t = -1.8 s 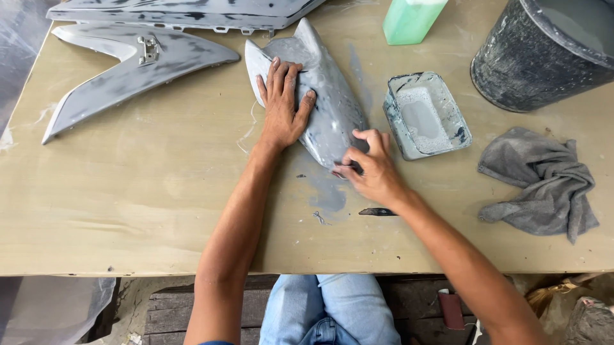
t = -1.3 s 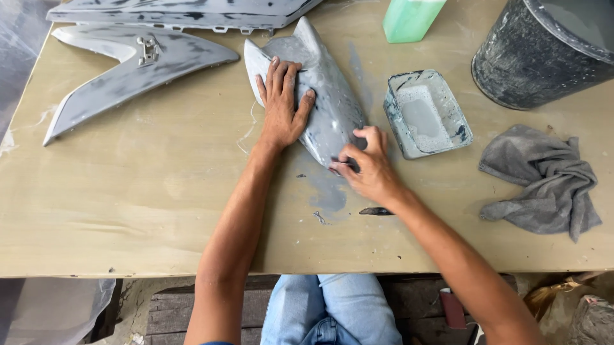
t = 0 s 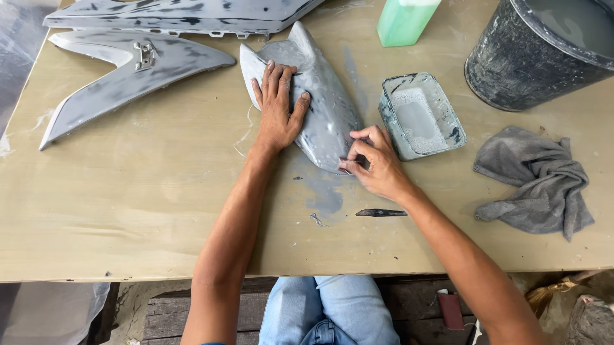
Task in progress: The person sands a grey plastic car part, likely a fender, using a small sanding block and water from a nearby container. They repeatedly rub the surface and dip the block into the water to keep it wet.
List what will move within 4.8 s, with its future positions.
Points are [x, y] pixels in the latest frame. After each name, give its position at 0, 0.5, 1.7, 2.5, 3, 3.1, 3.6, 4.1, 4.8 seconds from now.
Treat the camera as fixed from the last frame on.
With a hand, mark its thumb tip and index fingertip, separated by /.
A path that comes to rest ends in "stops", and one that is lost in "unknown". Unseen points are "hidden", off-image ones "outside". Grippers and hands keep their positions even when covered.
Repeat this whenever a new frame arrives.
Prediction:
small folded red sandpaper: [344, 167] [339, 163] [405, 119] [418, 107] [409, 112] [411, 106] [410, 93] [379, 125] [336, 170]
right hand: [342, 165]/[354, 163] [333, 161]/[349, 161] [413, 125]/[403, 114] [424, 107]/[411, 108] [411, 116]/[409, 104] [414, 113]/[411, 107] [413, 100]/[408, 88] [343, 156]/[322, 152] [353, 183]/[332, 180]

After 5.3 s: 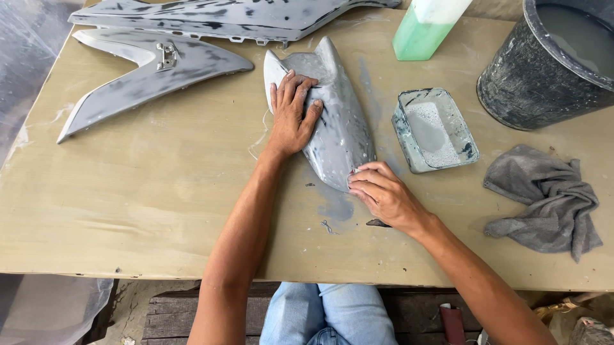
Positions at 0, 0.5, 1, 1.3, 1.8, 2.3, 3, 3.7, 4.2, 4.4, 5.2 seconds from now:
small folded red sandpaper: [352, 178] [356, 183] [339, 169] [356, 181] [349, 182] [345, 185] [349, 188] [338, 181] [340, 181] [344, 183] [348, 184]
right hand: [352, 191]/[349, 188] [357, 185]/[357, 172] [339, 170]/[344, 167] [356, 187]/[367, 185] [347, 187]/[362, 185] [347, 188]/[356, 181] [350, 189]/[359, 183] [340, 183]/[349, 179] [339, 181]/[352, 179] [342, 183]/[355, 182] [347, 185]/[360, 183]

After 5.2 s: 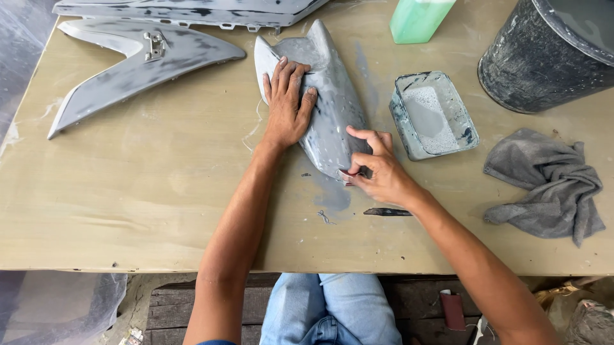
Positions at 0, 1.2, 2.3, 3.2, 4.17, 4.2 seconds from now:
small folded red sandpaper: [345, 176] [325, 167] [341, 174] [341, 171] stops
left hand: [313, 92]/[309, 69] [313, 92]/[308, 68] [314, 92]/[303, 64] [318, 86]/[273, 72] stops
right hand: [344, 178]/[357, 176] [325, 167]/[335, 166] [339, 175]/[352, 173] [338, 173]/[348, 167] [338, 165]/[349, 164] [339, 166]/[350, 166]

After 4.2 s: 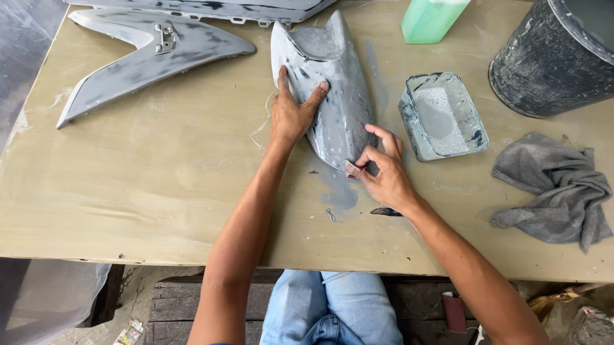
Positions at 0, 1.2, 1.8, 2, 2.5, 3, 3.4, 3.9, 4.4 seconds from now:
small folded red sandpaper: [352, 169] [341, 145] [341, 145] [351, 169] [354, 171] [354, 170] [345, 147] [338, 141] [335, 147]
right hand: [347, 167]/[359, 166] [337, 141]/[351, 140] [337, 144]/[352, 145] [347, 167]/[360, 167] [349, 169]/[363, 170] [350, 170]/[363, 170] [340, 146]/[354, 147] [335, 140]/[348, 139] [332, 146]/[345, 146]

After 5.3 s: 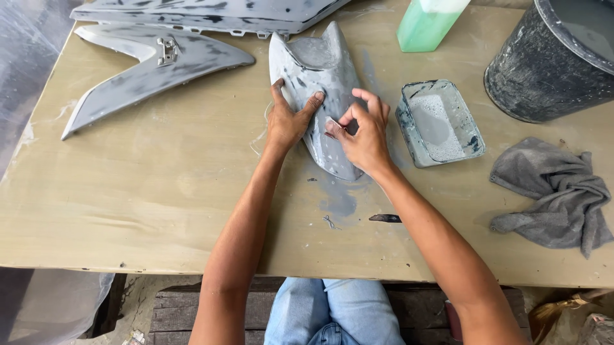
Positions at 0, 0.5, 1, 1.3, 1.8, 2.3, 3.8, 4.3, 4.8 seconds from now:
small folded red sandpaper: [332, 127] [334, 127] [341, 146] [341, 155] [334, 152] [337, 152] [355, 178] [346, 174] [349, 175]
left hand: [321, 93]/[284, 81] [322, 94]/[283, 81] [321, 93]/[283, 81] [321, 94]/[283, 81] [321, 94]/[283, 80] [320, 94]/[283, 80] [324, 107]/[324, 70] [329, 106]/[325, 77] [340, 111]/[329, 77]
right hand: [328, 124]/[344, 125] [327, 125]/[345, 124] [333, 144]/[354, 147] [334, 154]/[352, 156] [330, 152]/[346, 154] [331, 152]/[348, 153] [357, 180]/[362, 180] [346, 176]/[359, 176] [349, 177]/[363, 178]

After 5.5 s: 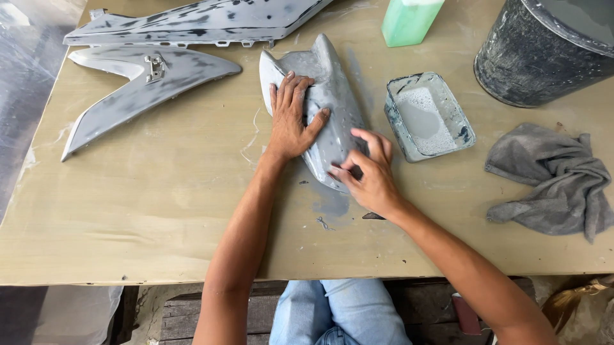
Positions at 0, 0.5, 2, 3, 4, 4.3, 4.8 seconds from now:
small folded red sandpaper: [334, 171] [330, 168] [330, 160] [331, 145] [330, 147] [328, 148] [352, 154]
right hand: [332, 168]/[345, 166] [330, 164]/[343, 164] [330, 157]/[344, 156] [338, 148]/[335, 144] [339, 160]/[329, 151] [343, 153]/[331, 148] [350, 154]/[351, 151]

